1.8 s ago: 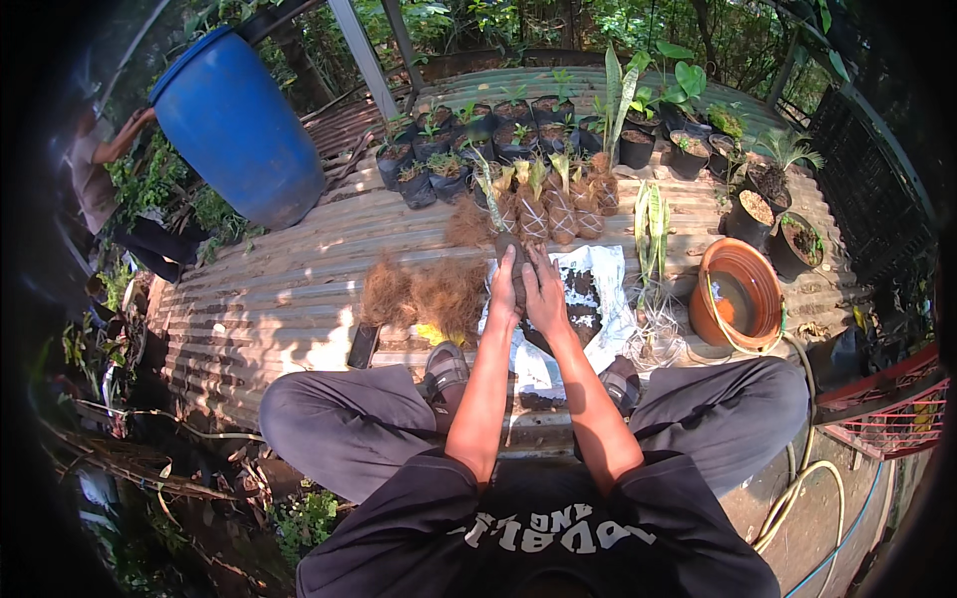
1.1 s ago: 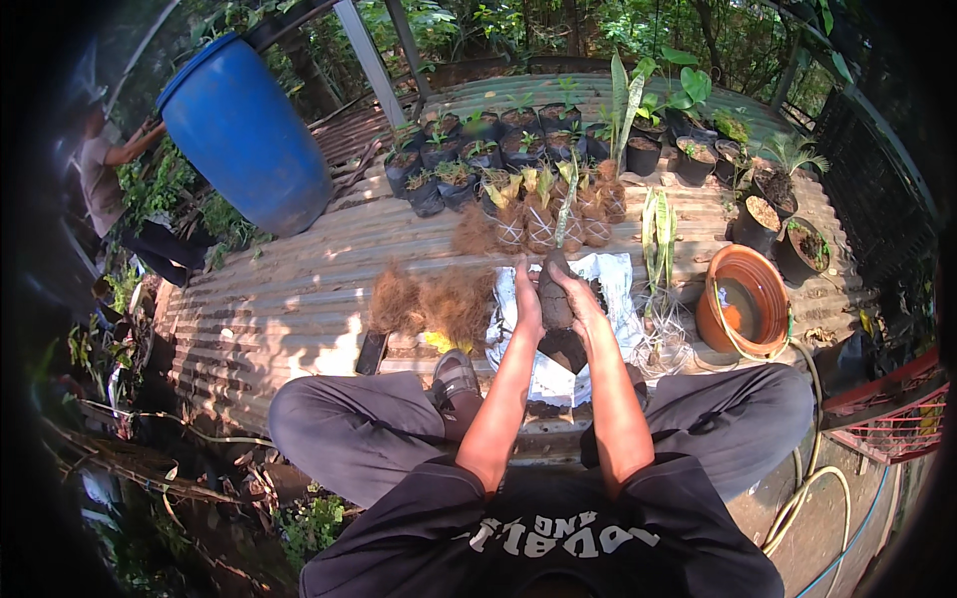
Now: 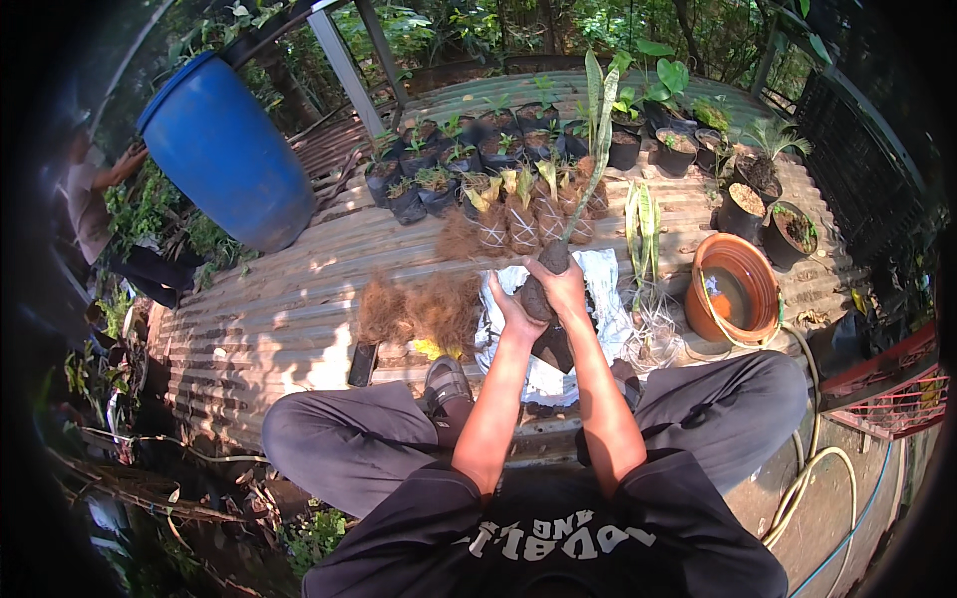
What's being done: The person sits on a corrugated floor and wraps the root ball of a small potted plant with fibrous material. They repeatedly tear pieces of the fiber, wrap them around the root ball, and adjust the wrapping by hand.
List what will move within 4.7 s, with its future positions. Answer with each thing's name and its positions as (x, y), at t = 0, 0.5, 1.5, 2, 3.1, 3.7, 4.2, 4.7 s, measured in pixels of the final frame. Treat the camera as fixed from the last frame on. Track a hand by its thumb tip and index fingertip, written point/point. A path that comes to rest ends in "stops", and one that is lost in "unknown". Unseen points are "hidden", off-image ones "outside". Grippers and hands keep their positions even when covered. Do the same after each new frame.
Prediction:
snake plant with soil root ball: (543, 281) (541, 272) (532, 268) (532, 266) (535, 269) (536, 261) (536, 263) (542, 251)
left hand: (491, 274)/(546, 267) (481, 279)/(536, 263) (478, 273)/(536, 257) (477, 266)/(531, 250) (477, 278)/(529, 256) (478, 265)/(534, 250) (483, 267)/(539, 250) (483, 262)/(543, 245)
right hand: (527, 264)/(541, 260) (520, 275)/(534, 255) (509, 280)/(530, 252) (514, 278)/(529, 246) (515, 278)/(524, 263) (513, 270)/(523, 254) (515, 272)/(522, 257) (521, 265)/(530, 241)

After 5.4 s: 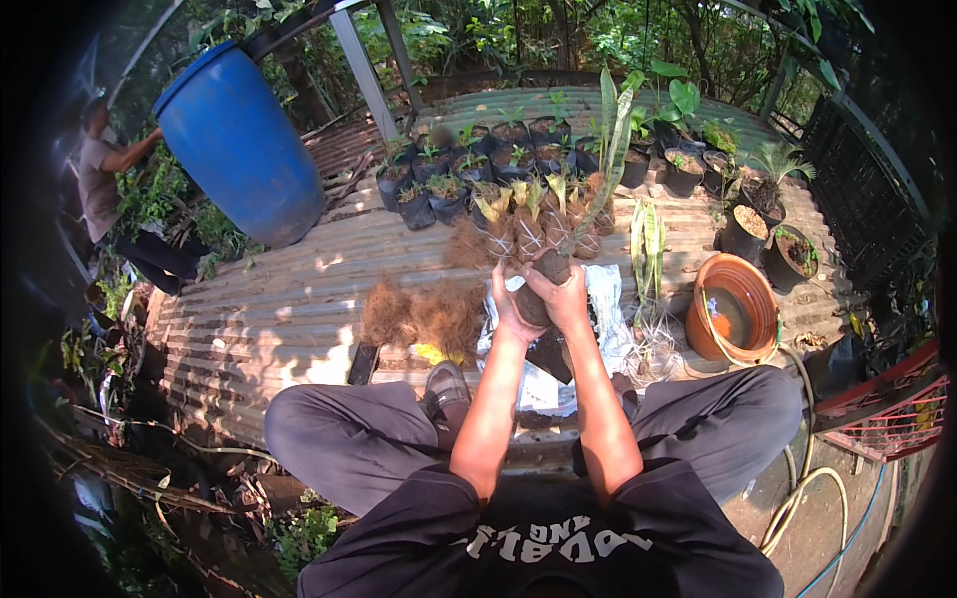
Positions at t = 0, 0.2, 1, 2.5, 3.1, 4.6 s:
right hand: (526, 273)/(535, 263) (533, 269)/(540, 259) (584, 234)/(571, 243) (521, 277)/(527, 260) (530, 255)/(537, 249) (522, 275)/(527, 267)

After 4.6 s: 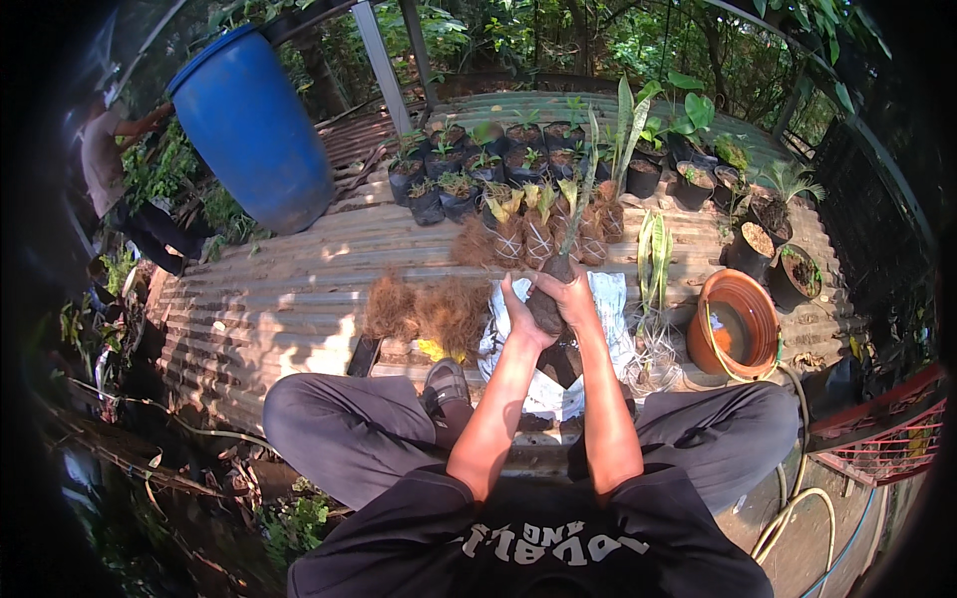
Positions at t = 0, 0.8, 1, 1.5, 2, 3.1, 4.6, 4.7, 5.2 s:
snake plant with soil root ball: (550, 295) (556, 271) (556, 277) (553, 277) (549, 269) (558, 272) (558, 315) stops
left hand: (503, 273)/(547, 275) (490, 269)/(552, 260) (500, 264)/(560, 263) (482, 267)/(550, 259) (477, 271)/(540, 257) (481, 273)/(539, 254) (542, 301)/(545, 311) (543, 304)/(537, 315) (550, 311)/(531, 316)
right hand: (531, 277)/(536, 269) (542, 267)/(556, 245) (535, 278)/(548, 248) (536, 274)/(548, 243) (533, 274)/(542, 250) (532, 272)/(543, 256) (594, 314)/(579, 322) (592, 315)/(578, 325) (589, 322)/(577, 334)

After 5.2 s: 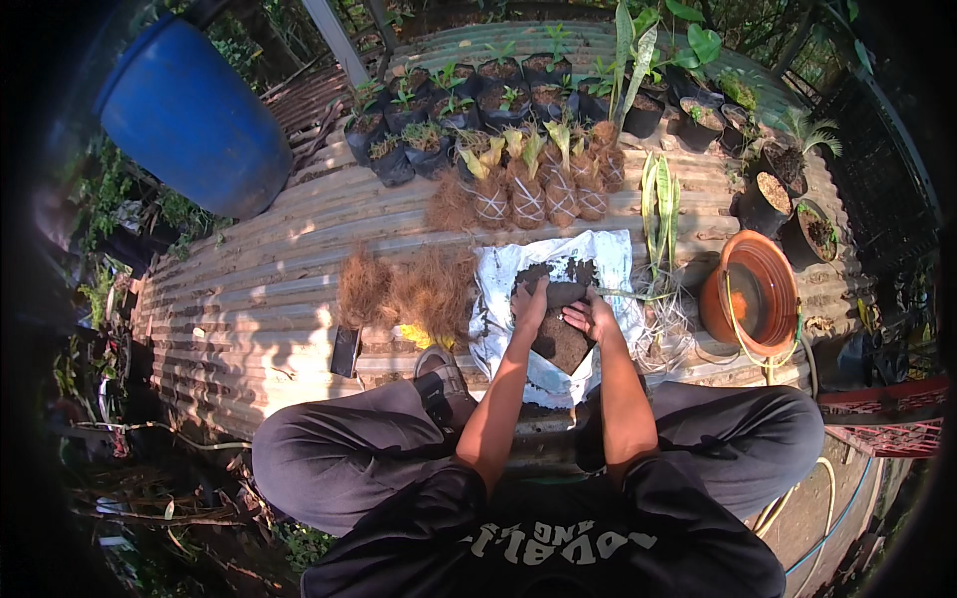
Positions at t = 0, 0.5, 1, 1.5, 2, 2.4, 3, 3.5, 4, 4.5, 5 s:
snake plant with soil root ball: (561, 295) (543, 299) (540, 302) stops
large clump of brown coconut fiber: (432, 292) (432, 292) (439, 287) (431, 264) (430, 271) (379, 274) (326, 289) (352, 277) (402, 260) (429, 257) (431, 259)
left hand: (545, 277)/(523, 280) (521, 273)/(512, 275) (462, 303)/(420, 285) (417, 271)/(420, 260) (411, 258)/(408, 251) (344, 278)/(357, 265) (293, 319)/(298, 286) (311, 302)/(321, 270) (376, 257)/(392, 242) (389, 254)/(398, 243) (400, 251)/(376, 241)
right hand: (589, 284)/(576, 295) (568, 275)/(576, 294) (513, 275)/(523, 280) (471, 264)/(481, 255) (455, 244)/(457, 236) (534, 226)/(525, 225) (461, 270)/(468, 259) (420, 219)/(442, 199) (435, 216)/(442, 208) (434, 245)/(458, 207) (465, 223)/(483, 212)

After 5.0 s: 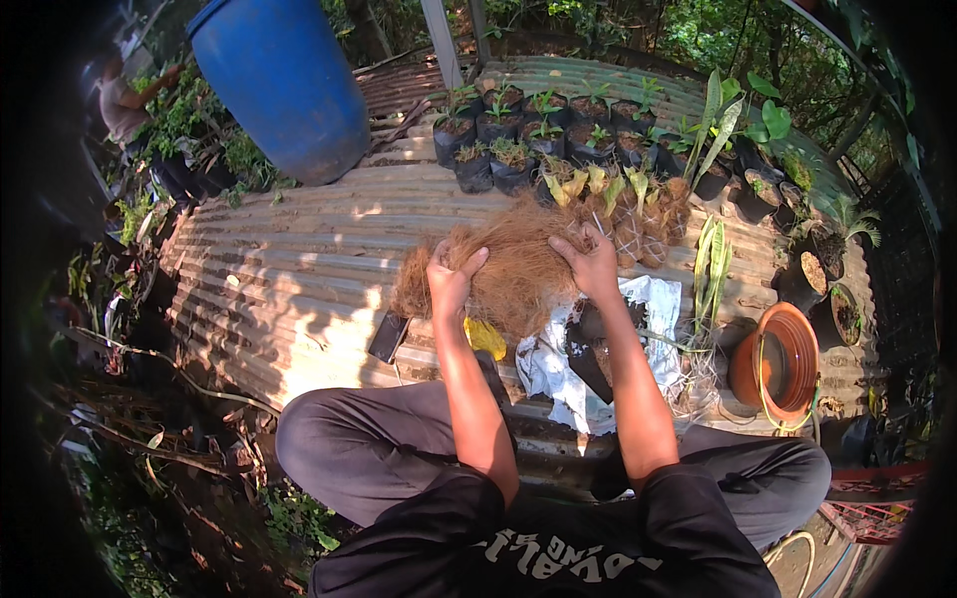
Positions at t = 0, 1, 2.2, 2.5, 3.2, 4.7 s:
large clump of brown coconut fiber: (516, 265) (554, 270) (574, 258) (563, 262) (593, 231) (532, 280)
left hand: (485, 250)/(458, 236) (532, 249)/(527, 246) (537, 245)/(522, 240) (532, 247)/(516, 234) (496, 250)/(532, 241) (467, 286)/(425, 256)
right hand: (553, 240)/(568, 235) (581, 240)/(598, 233) (621, 239)/(626, 233) (616, 257)/(623, 247) (616, 244)/(626, 226) (551, 282)/(546, 278)

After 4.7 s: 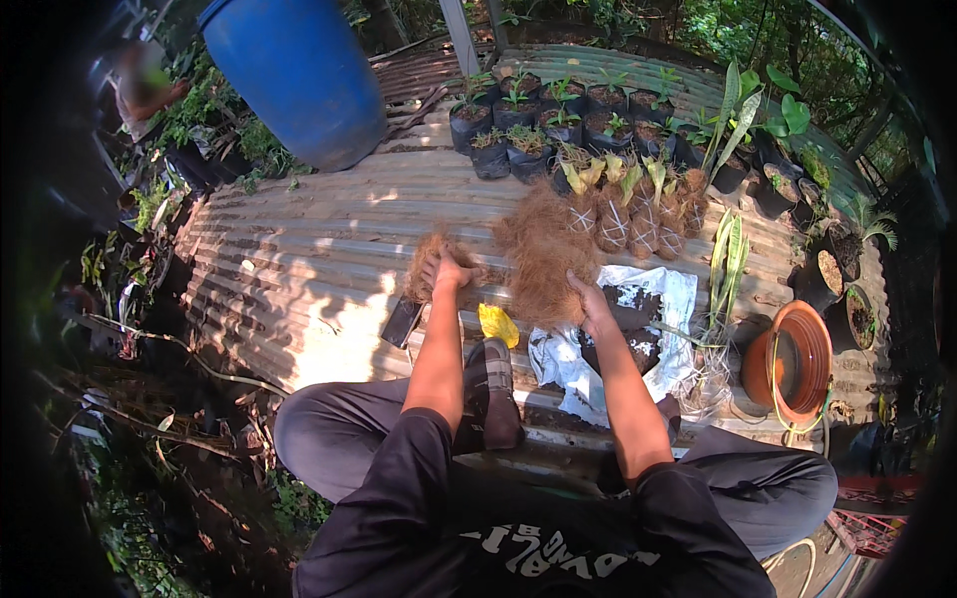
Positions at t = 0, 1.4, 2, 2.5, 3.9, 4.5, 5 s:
large clump of brown coconut fiber: (547, 269) (532, 302) stops
small clump of brown coconut fiber: (440, 265) (515, 200) (529, 191) (528, 206) (374, 237) (360, 254) (490, 209)
left hand: (483, 274)/(441, 243) (476, 202)/(492, 194) (537, 204)/(517, 182) (534, 207)/(514, 188) (373, 219)/(361, 218) (352, 237)/(360, 241) (446, 203)/(460, 199)
right hand: (567, 272)/(561, 268) (544, 203)/(563, 178) (565, 198)/(559, 198) (579, 188)/(578, 188) (638, 184)/(638, 182) (665, 173)/(654, 167) (529, 169)/(526, 166)

